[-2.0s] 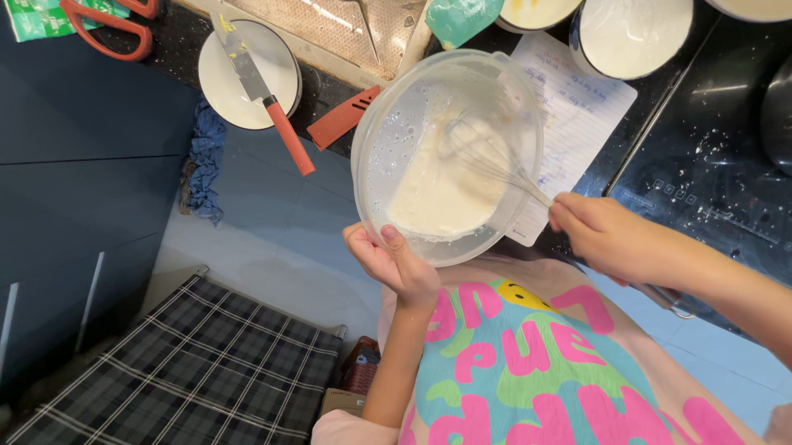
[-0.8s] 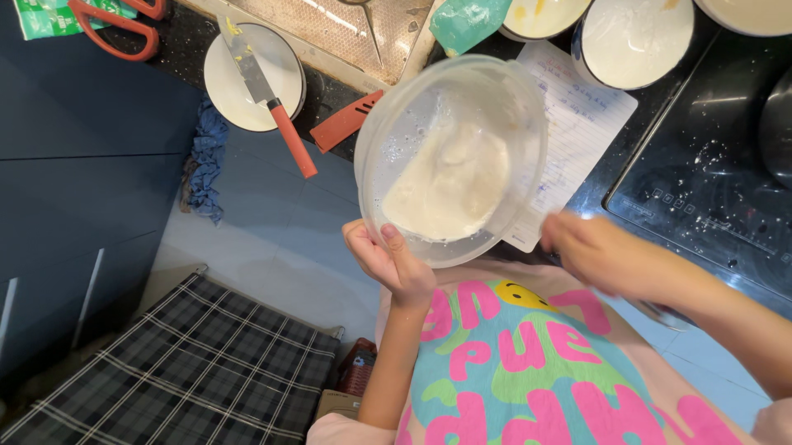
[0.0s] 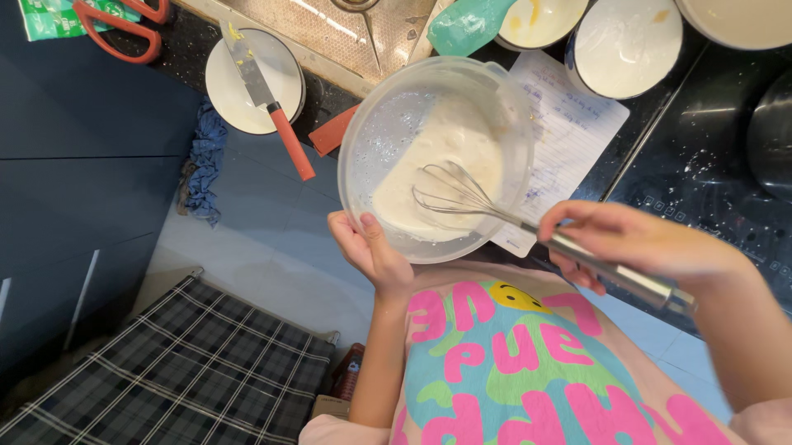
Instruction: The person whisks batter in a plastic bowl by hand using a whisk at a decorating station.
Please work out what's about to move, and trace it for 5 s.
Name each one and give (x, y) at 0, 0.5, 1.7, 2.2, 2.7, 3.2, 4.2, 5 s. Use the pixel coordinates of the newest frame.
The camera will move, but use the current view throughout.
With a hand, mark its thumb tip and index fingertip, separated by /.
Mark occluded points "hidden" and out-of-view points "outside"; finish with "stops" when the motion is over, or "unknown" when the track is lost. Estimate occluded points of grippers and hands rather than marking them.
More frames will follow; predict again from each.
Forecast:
translucent plastic mixing bowl: (436, 159) (430, 154) (425, 166) (421, 165) (406, 175) (405, 178) (404, 178) (411, 182)
metal balloon whisk: (535, 230) (545, 200) (586, 177) (541, 208) (540, 194) (529, 198) (512, 220) (516, 231)
left hand: (363, 217)/(367, 219) (361, 208)/(365, 217) (354, 214)/(364, 221) (355, 215)/(361, 222) (355, 236)/(359, 245) (363, 240)/(363, 249) (368, 244)/(369, 251) (373, 251)/(374, 255)
right hand: (561, 249)/(545, 230) (560, 194)/(565, 200) (626, 165)/(638, 188) (558, 213)/(575, 211) (555, 202)/(573, 190) (549, 228)/(524, 191) (534, 238)/(511, 221) (530, 249)/(506, 235)

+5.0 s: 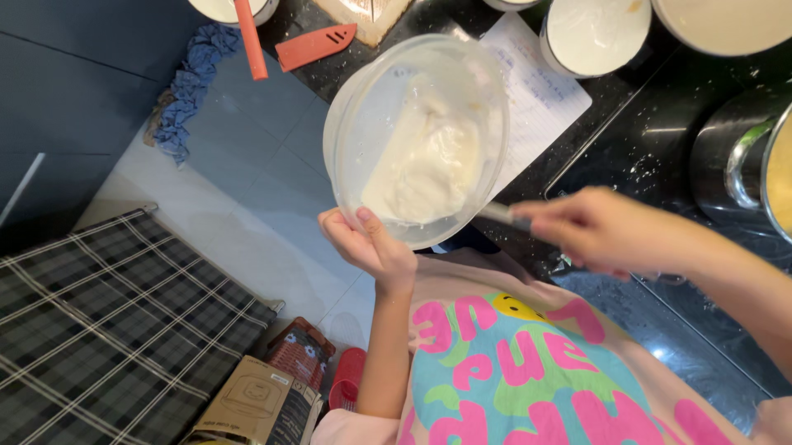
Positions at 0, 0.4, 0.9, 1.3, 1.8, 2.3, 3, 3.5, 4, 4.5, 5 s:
translucent plastic mixing bowl: (416, 142) (416, 142) (409, 142) (416, 144) (421, 138) (420, 142) (429, 149) (453, 158) stops
metal balloon whisk: (512, 216) (513, 209) (517, 203) (519, 210) (521, 191) (517, 224) (545, 205) (527, 151) (566, 148) (540, 181) (560, 161)
left hand: (362, 209)/(360, 216) (359, 209)/(359, 217) (355, 210)/(355, 218) (360, 210)/(361, 216) (361, 206)/(362, 209) (359, 205)/(361, 210) (358, 203)/(367, 210) (374, 195)/(384, 203) stops
right hand: (525, 236)/(500, 219) (531, 234)/(508, 218) (532, 190)/(521, 171) (543, 202)/(524, 184) (529, 225)/(509, 209) (536, 211)/(516, 190) (576, 247)/(559, 203) (600, 166)/(597, 149) (589, 136)/(590, 159) (571, 174)/(578, 180) (594, 160)/(609, 168)

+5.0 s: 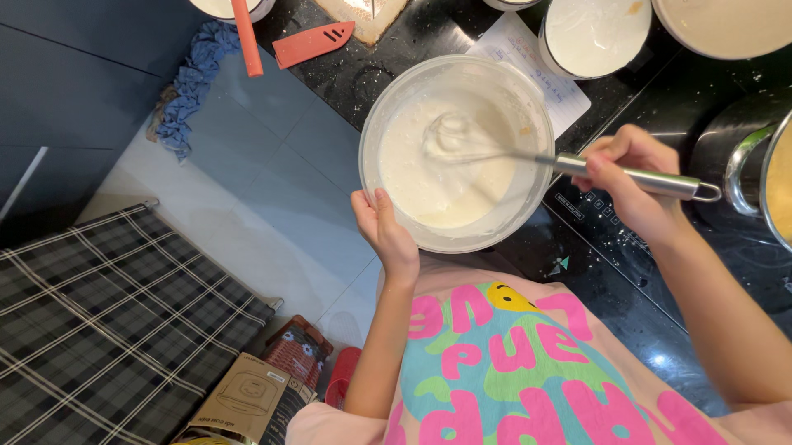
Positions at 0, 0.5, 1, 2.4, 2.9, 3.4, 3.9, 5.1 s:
metal balloon whisk: (562, 162) (590, 163) (577, 206) (547, 225) (547, 216) (535, 227) stops
left hand: (376, 191)/(385, 197) (378, 190)/(387, 197) (384, 196)/(384, 199) (386, 209)/(383, 214) (400, 216)/(398, 219) (395, 219)/(391, 226) (390, 216)/(387, 226) (387, 218)/(381, 224)
right hand: (595, 162)/(610, 170) (635, 149)/(648, 170) (641, 210)/(638, 202) (549, 232)/(546, 238) (557, 228)/(557, 235) (551, 238)/(557, 257) (554, 246)/(546, 255) (547, 234)/(541, 249)

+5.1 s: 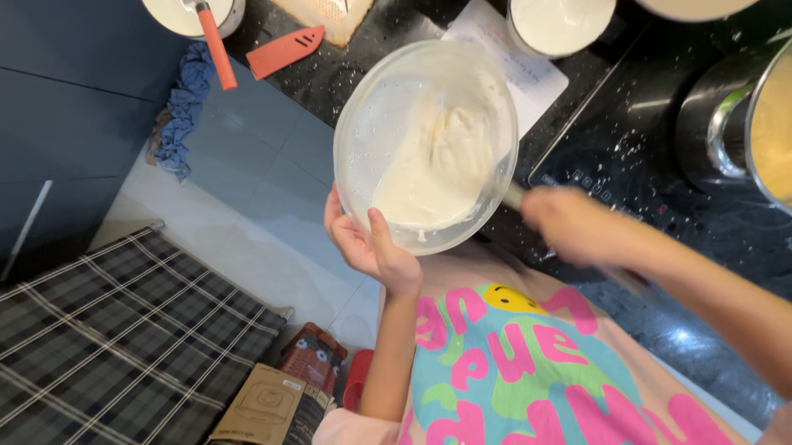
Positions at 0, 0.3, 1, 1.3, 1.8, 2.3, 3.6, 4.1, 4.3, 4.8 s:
metal balloon whisk: (523, 201) (525, 214) (532, 181) (523, 188) (476, 170) (514, 136) (552, 175) (526, 176) (521, 176) (501, 150)
left hand: (372, 210)/(367, 218) (374, 208)/(373, 215) (362, 202)/(354, 191) (363, 200)/(360, 192) (369, 198)/(363, 195) (373, 205)/(367, 201) (370, 190)/(370, 191) (358, 179)/(351, 167) stops
right hand: (537, 213)/(532, 228) (534, 220)/(536, 240) (548, 187)/(522, 181) (508, 208)/(507, 203) (491, 166)/(478, 154) (511, 156)/(517, 164) (553, 186)/(559, 183) (535, 193)/(537, 180) (526, 189)/(521, 170) (489, 165)/(479, 157)

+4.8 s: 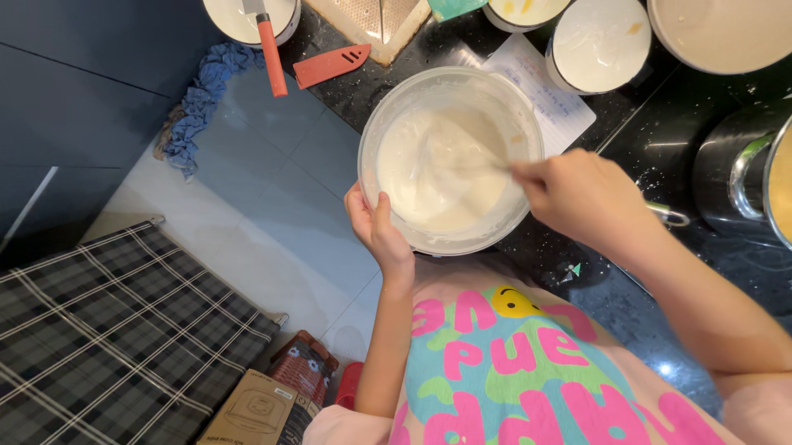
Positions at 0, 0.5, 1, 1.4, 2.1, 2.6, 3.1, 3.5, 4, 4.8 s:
translucent plastic mixing bowl: (450, 161) (451, 159) (452, 159) (445, 159) (441, 151) (440, 150) (437, 151) (439, 149) (444, 156) (447, 154)
metal balloon whisk: (530, 174) (509, 155) (524, 173) (547, 184) (534, 210) (535, 205) (534, 189) (544, 185) (530, 225) (535, 224)
left hand: (381, 194)/(375, 179) (382, 193)/(377, 177) (382, 194)/(377, 179) (378, 198)/(377, 201) (380, 199)/(378, 205) (378, 199)/(376, 205) (384, 204)/(381, 208) (386, 206)/(383, 210) stops
right hand: (517, 188)/(506, 179) (496, 183)/(488, 179) (523, 188)/(500, 181) (544, 200)/(538, 195) (536, 212)/(548, 234) (536, 215)/(544, 227) (535, 200)/(531, 201) (547, 206)/(531, 205) (546, 212)/(533, 215) (540, 207)/(533, 205)

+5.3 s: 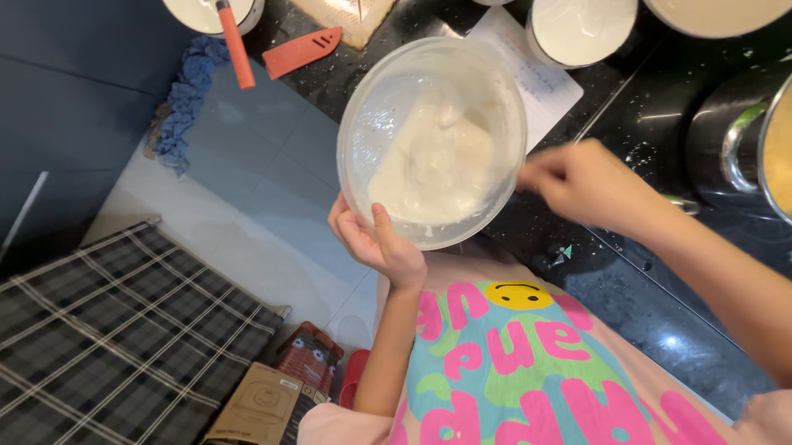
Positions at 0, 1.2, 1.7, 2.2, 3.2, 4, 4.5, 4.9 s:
metal balloon whisk: (530, 178) (476, 208) (572, 166) (544, 161) (581, 166) (617, 168) (593, 185) (530, 226)
left hand: (376, 205)/(372, 207) (366, 189)/(358, 176) (358, 176)/(350, 160) (365, 170)/(358, 153) stops
right hand: (524, 187)/(517, 188) (490, 217)/(500, 214) (569, 167)/(572, 177) (578, 155)/(588, 171) (597, 159)/(593, 165) (703, 177)/(697, 189) (641, 182)/(645, 204) (559, 216)/(567, 222)

